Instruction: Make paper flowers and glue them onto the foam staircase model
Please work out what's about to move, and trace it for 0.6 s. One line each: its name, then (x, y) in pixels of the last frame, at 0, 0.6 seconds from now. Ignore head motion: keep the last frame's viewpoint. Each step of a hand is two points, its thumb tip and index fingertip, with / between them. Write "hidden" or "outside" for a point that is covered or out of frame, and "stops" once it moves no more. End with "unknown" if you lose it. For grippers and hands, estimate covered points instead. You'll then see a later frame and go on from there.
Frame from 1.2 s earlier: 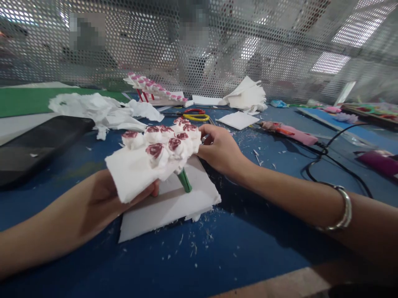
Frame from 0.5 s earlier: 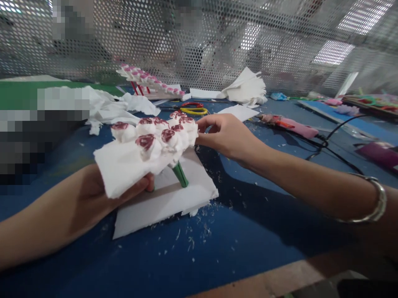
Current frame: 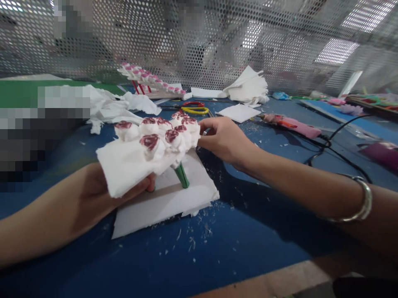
left hand: (149, 176)/(139, 187) (148, 181)/(151, 192)

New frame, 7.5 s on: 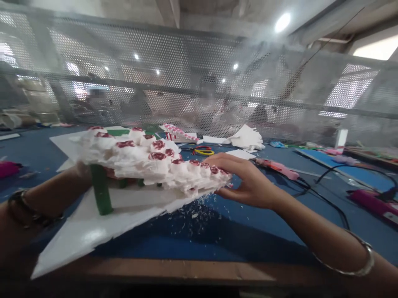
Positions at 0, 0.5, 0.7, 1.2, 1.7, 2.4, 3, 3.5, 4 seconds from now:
white foam staircase model with dark red flowers and green pillars: hidden (170, 198) (190, 195) (206, 157) (190, 157) (177, 148) (180, 148) (179, 156) (170, 159)
right hand: (213, 191)/(200, 171) (228, 144)/(209, 150) (214, 161)/(207, 159) (231, 157)/(229, 149) (221, 163)/(215, 157) (215, 172)/(203, 164) (217, 168)/(215, 154) (221, 168)/(216, 158) (213, 172)/(209, 162)

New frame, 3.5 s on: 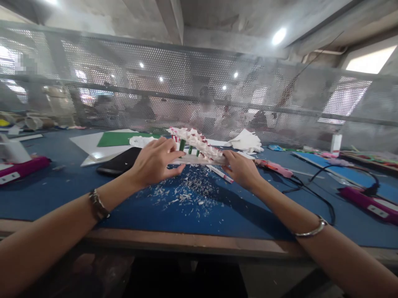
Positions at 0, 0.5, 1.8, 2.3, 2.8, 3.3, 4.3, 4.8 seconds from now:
white foam staircase model with dark red flowers and green pillars: (195, 147) (189, 148) (214, 137) (214, 140) (214, 144) (221, 147) stops
left hand: (183, 163)/(181, 157) (187, 173)/(193, 162) (173, 154)/(181, 152) (171, 162)/(176, 159) (173, 172)/(178, 169) (168, 161)/(174, 159) (195, 149)/(193, 151) (185, 149)/(196, 138)
right hand: (223, 165)/(219, 157) (217, 167)/(213, 159) (230, 152)/(232, 146) (218, 148)/(221, 143) (213, 150)/(214, 145) (222, 162)/(217, 167) (203, 155)/(204, 154) (220, 162)/(225, 163)

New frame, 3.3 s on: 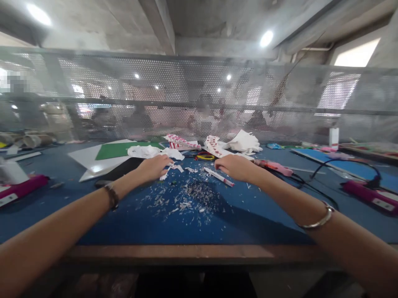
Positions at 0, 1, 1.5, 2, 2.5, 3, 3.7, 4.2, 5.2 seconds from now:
white tissue paper piece: hidden (198, 159) (195, 163) (211, 170) (204, 172) (206, 190) (195, 204) (204, 202) (199, 204)
left hand: (167, 169)/(173, 167) (191, 156)/(190, 158) (182, 157)/(192, 145) (194, 165)/(195, 166) (187, 164)/(179, 164) (179, 194)/(181, 198) (187, 213)/(186, 220) (191, 218)/(190, 223) (195, 212)/(193, 217)
right hand: (221, 166)/(216, 171) (200, 162)/(201, 161) (217, 168)/(222, 169) (218, 169)/(216, 163) (222, 167)/(224, 169) (236, 188)/(233, 195) (195, 227)/(196, 217) (202, 225)/(196, 214) (198, 217)/(200, 219)

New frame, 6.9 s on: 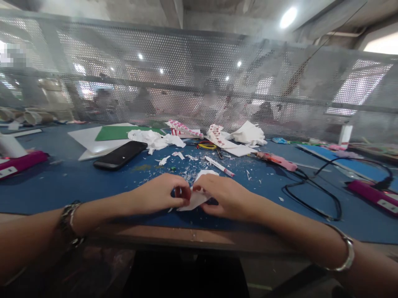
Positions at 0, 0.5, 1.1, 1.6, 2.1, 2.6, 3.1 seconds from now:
white tissue paper piece: (198, 192) (200, 194) (199, 187) (197, 187) (197, 186) (196, 186) (206, 185)
left hand: (187, 201)/(186, 206) (187, 202)/(189, 209) (187, 209)/(185, 215) (192, 205)/(185, 210) (188, 206)/(184, 209) (182, 216)/(186, 212) (201, 181)/(196, 186)
right hand: (201, 204)/(193, 193) (206, 211)/(203, 217) (200, 215)/(196, 212) (196, 208)/(201, 210) (199, 208)/(203, 210) (193, 212)/(192, 210) (203, 185)/(205, 184)

